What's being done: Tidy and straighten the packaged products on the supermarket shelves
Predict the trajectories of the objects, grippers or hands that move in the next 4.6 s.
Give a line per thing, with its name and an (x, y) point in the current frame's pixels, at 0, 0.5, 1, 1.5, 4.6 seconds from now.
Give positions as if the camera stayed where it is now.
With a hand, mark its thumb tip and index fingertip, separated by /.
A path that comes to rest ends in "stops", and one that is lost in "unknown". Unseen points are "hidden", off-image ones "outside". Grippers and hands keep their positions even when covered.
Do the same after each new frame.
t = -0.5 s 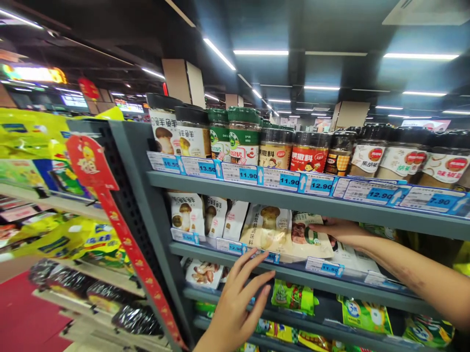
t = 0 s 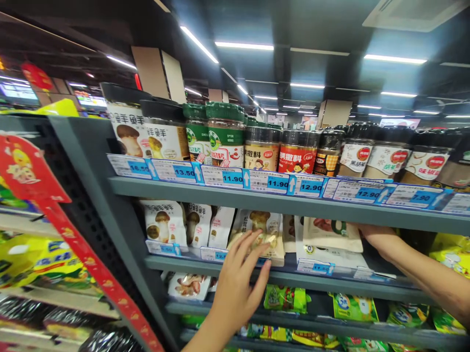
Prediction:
beige seasoning pouch with green zero: (324, 237) (344, 235) (347, 238) (350, 232) hidden
pale gold mushroom seasoning pouch: (258, 234) (255, 232) (258, 230) (255, 228) (253, 225)
left hand: (264, 262)/(270, 245) (270, 231)/(264, 237) (262, 228)/(261, 236) (276, 236)/(269, 237) unknown

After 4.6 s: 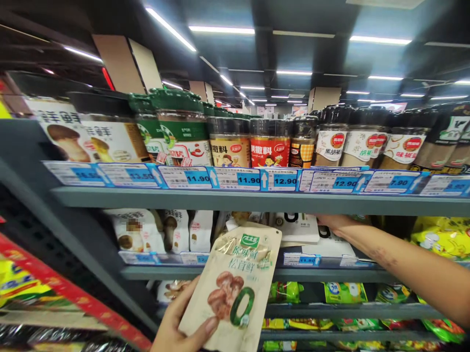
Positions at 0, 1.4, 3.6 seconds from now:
beige seasoning pouch with green zero: hidden (261, 235) (300, 229)
white seasoning pouch with black zero: hidden (343, 236) (367, 236)

